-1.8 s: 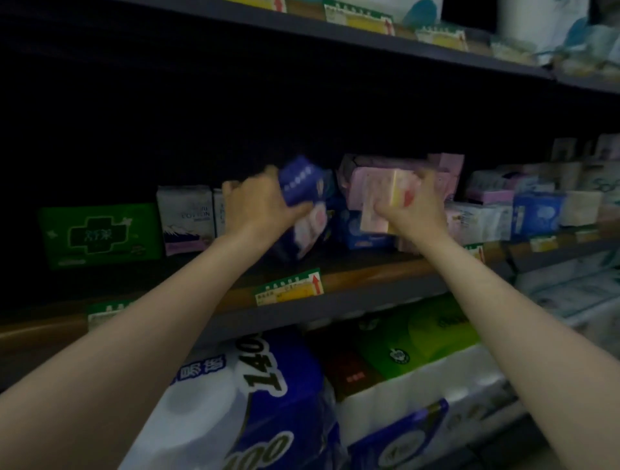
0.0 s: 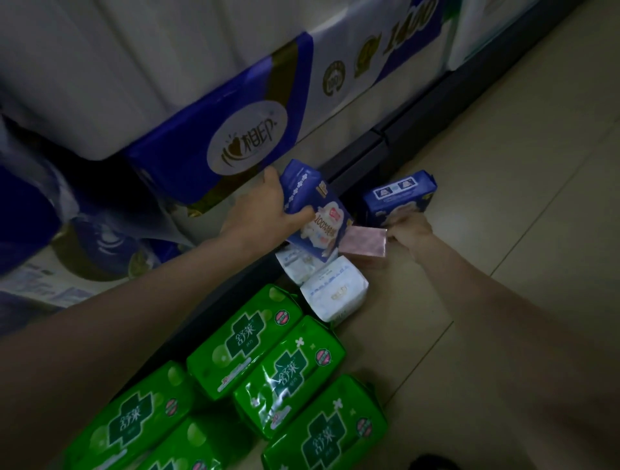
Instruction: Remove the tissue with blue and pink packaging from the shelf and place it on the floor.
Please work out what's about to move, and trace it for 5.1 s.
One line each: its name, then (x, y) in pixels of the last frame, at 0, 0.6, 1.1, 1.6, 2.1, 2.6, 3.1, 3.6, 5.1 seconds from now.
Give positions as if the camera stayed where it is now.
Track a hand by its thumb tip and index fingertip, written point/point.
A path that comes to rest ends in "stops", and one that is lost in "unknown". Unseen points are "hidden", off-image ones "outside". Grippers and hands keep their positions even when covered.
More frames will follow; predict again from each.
dark blue tissue pack: (315, 211) (386, 196) (419, 205) (407, 207) stops
small pink tissue pack: (363, 242) (364, 246) (377, 241) (363, 235) (356, 238) stops
left hand: (311, 206)/(286, 187) (378, 205)/(364, 175) (381, 256)/(381, 251) (362, 221)/(370, 207) unknown
right hand: (388, 222)/(395, 218) (391, 216)/(387, 182) (419, 201)/(410, 181) (413, 198)/(399, 163) unknown

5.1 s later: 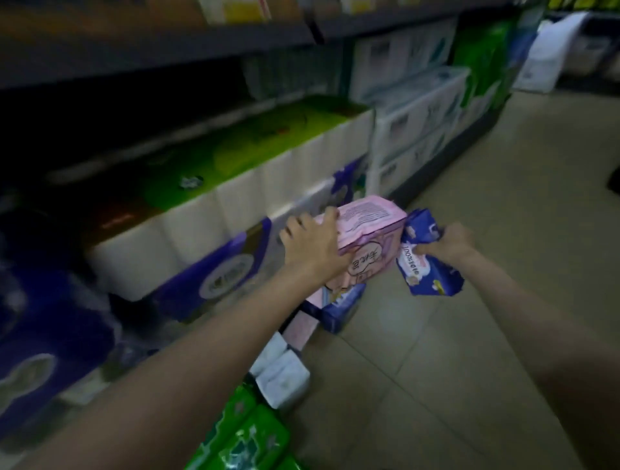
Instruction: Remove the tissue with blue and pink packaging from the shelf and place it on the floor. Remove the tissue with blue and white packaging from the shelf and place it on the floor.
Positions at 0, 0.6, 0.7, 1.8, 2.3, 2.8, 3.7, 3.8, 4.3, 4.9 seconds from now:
large pink tissue pack: (360, 242) (384, 241) (385, 244) (375, 244) stops
dark blue tissue pack: (427, 256) (425, 284) (412, 279) (361, 316) stops
left hand: (358, 249)/(333, 210) (379, 249)/(364, 236) (380, 248)/(365, 236) (331, 316)/(338, 299) (313, 224)/(322, 208) outside outside outside unknown
right hand: (410, 250)/(428, 244) (425, 280)/(426, 272) (416, 280)/(412, 268) (366, 311)/(350, 299) (360, 196)/(351, 168) outside outside outside outside outside

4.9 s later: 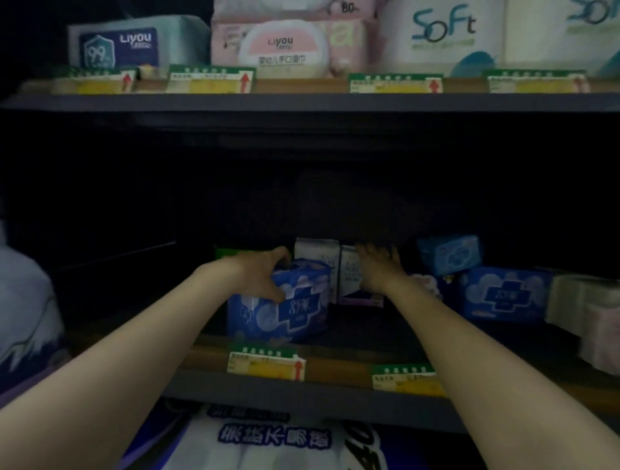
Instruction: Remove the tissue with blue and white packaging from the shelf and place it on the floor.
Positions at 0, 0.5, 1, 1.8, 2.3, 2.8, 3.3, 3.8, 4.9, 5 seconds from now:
blue tissue pack with cross logo: (281, 302) (285, 300) outside outside outside outside outside outside outside outside
white cotton tissue pack: (358, 276) (367, 270) outside outside outside outside outside hidden outside outside
left hand: (285, 299)/(289, 265) (292, 304)/(286, 263) outside outside outside outside outside outside outside outside
right hand: (360, 281)/(355, 236) (365, 279)/(372, 236) outside outside outside outside outside outside outside outside

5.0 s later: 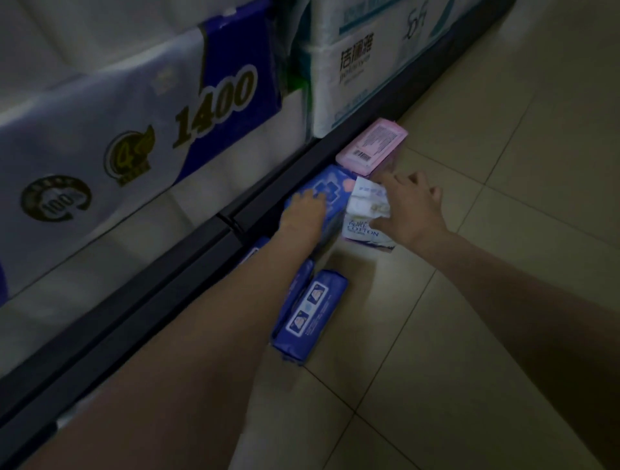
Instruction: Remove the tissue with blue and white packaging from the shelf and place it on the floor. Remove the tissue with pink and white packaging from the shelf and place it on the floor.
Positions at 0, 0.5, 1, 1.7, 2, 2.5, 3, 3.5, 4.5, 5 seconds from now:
white cotton tissue pack: (369, 213) (300, 286) outside outside stops
left hand: (313, 210)/(317, 187) (204, 371)/(221, 351) outside/(182, 427) outside/(19, 402) unknown
right hand: (371, 219)/(375, 180) (300, 295)/(287, 237) outside/(214, 428) (107, 432)/(83, 338) unknown

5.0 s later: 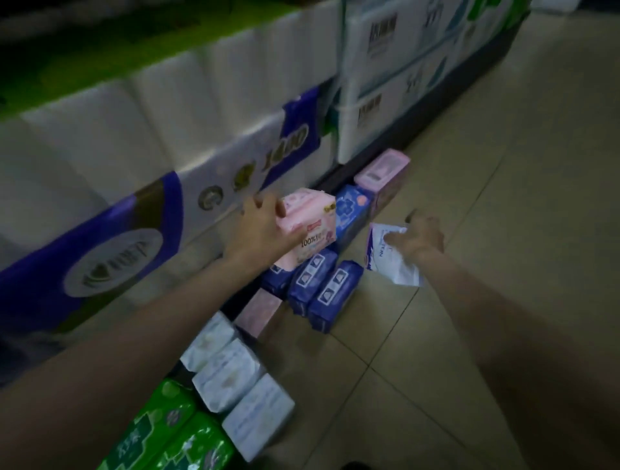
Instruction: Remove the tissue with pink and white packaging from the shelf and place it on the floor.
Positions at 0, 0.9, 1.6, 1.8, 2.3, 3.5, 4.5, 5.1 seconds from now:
small pink tissue pack: (259, 314) (259, 314) (259, 314) (259, 314) (259, 314) (259, 314) (259, 314) (248, 302)
pink and white tissue pack: (305, 226) (236, 315) (295, 345) (301, 328) (282, 335) (252, 371) (252, 371) (283, 317)
white cotton tissue pack: (393, 255) (298, 274) (358, 293) (364, 294) (341, 291) (306, 369) (288, 462) (296, 467)
left hand: (304, 230)/(280, 211) (232, 315)/(204, 319) (294, 340)/(276, 357) (295, 340)/(279, 333) (268, 340)/(268, 317) (278, 383)/(268, 368) (231, 384)/(243, 344) (235, 365)/(234, 336)
right hand: (385, 235)/(404, 223) (291, 287)/(292, 242) (352, 308)/(349, 259) (356, 306)/(355, 257) (338, 305)/(336, 254) (314, 380)/(294, 333) (253, 458)/(250, 417) (243, 325)/(234, 299)

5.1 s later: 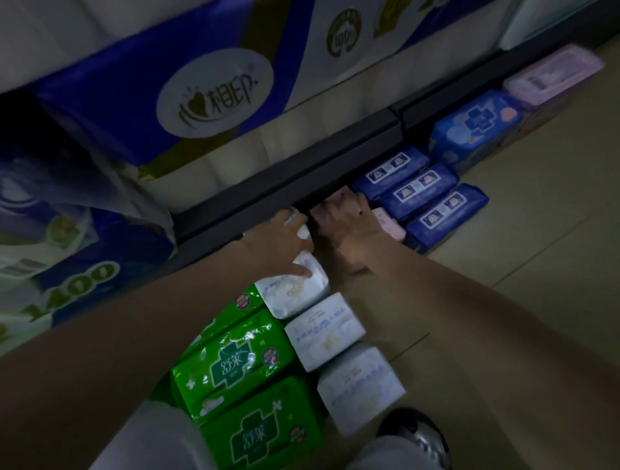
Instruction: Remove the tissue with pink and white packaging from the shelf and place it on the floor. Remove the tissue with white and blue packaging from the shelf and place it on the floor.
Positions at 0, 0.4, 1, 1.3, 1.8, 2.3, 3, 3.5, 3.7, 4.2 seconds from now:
small pink tissue pack: (334, 208) (361, 193) stops
pink and white tissue pack: (380, 233) (404, 218) (397, 222) stops
right hand: (323, 232)/(318, 203) (365, 226)/(347, 201) unknown

